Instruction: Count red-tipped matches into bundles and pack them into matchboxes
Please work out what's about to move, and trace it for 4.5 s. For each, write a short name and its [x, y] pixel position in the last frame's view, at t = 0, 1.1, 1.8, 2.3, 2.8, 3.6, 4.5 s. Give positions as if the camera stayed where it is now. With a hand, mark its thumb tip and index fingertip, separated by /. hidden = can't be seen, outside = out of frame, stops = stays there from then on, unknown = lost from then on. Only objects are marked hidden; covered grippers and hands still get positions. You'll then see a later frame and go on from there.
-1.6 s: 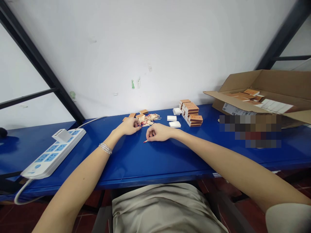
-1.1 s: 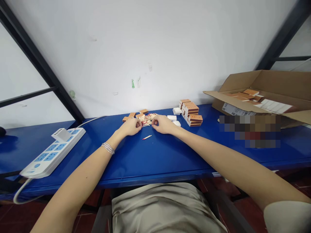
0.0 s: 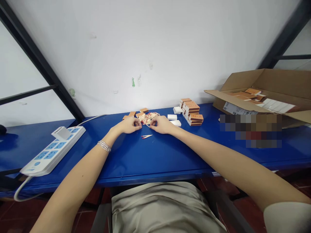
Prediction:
right hand: [150, 127]/[150, 127] [152, 123]/[151, 125] [153, 122]/[151, 124] [155, 125]/[152, 126] [156, 122]/[155, 124] [151, 130]/[148, 132] [156, 121]/[154, 122]

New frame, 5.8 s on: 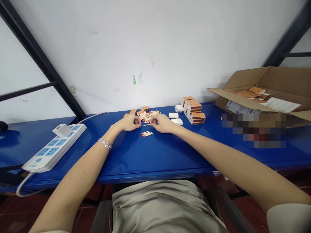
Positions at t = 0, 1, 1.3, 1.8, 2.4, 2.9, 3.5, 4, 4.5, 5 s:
red-tipped match: [147, 125] [144, 131] hidden hidden hidden hidden hidden hidden hidden hidden
red-tipped match: hidden [148, 122] [144, 131] hidden hidden hidden hidden hidden hidden hidden
left hand: [140, 127]/[140, 126] [139, 126]/[140, 126] [136, 125]/[138, 123] [146, 132]/[143, 130] [141, 127]/[140, 127] stops
right hand: [152, 124]/[150, 126] [151, 122]/[150, 124] [149, 127]/[147, 129] [156, 120]/[155, 121] [156, 119]/[154, 121] [152, 122]/[150, 124] [151, 121]/[149, 122] [151, 123]/[149, 126] [155, 121]/[152, 122] [151, 123]/[149, 124]

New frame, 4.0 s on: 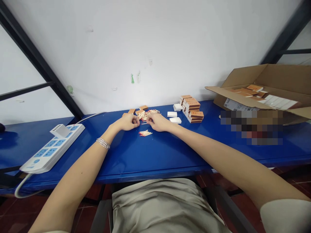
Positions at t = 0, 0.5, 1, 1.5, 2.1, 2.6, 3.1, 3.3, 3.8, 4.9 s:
left hand: [139, 126]/[139, 126] [142, 125]/[144, 122] [141, 125]/[144, 125] [139, 125]/[141, 125] [139, 125]/[141, 125] [137, 125]/[140, 125] [142, 127]/[141, 126] [144, 130]/[143, 128] [142, 128]/[142, 128] [141, 126]/[140, 127]
right hand: [150, 122]/[148, 125] [154, 120]/[151, 121] [150, 122]/[149, 124] [148, 127]/[147, 128] [155, 119]/[153, 120] [148, 125]/[146, 128] [155, 118]/[153, 120] [154, 118]/[152, 120] [153, 118]/[151, 120] [150, 123]/[148, 124]

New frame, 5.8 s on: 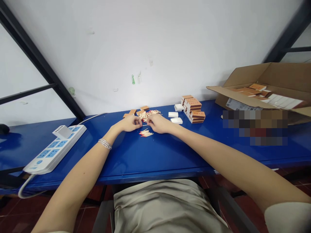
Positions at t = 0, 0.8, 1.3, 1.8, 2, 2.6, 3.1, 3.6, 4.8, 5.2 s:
left hand: [141, 127]/[141, 127] [143, 125]/[146, 120] [139, 122]/[141, 118] [143, 127]/[144, 126] [145, 128]/[143, 129] [141, 120]/[141, 124] [145, 120]/[145, 122] [143, 126]/[142, 126] [144, 122]/[143, 123] [143, 126]/[142, 126]
right hand: [150, 124]/[149, 126] [150, 119]/[150, 120] [149, 126]/[147, 128] [154, 120]/[151, 120] [153, 119]/[152, 120] [151, 124]/[149, 125] [154, 120]/[151, 121] [155, 120]/[152, 120] [155, 124]/[153, 125] [153, 120]/[152, 120]

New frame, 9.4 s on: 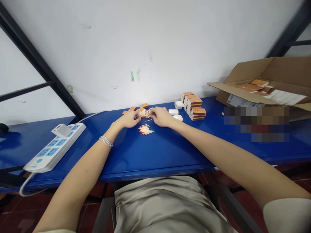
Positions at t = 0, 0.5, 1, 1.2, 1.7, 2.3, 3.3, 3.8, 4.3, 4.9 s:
right hand: [153, 116]/[150, 117] [153, 119]/[149, 120] [150, 120]/[148, 123] [155, 116]/[153, 118] [156, 115]/[154, 117] [149, 121]/[147, 122] [153, 113]/[152, 115] [155, 117]/[152, 119] [150, 116]/[150, 117] [149, 115]/[148, 116]

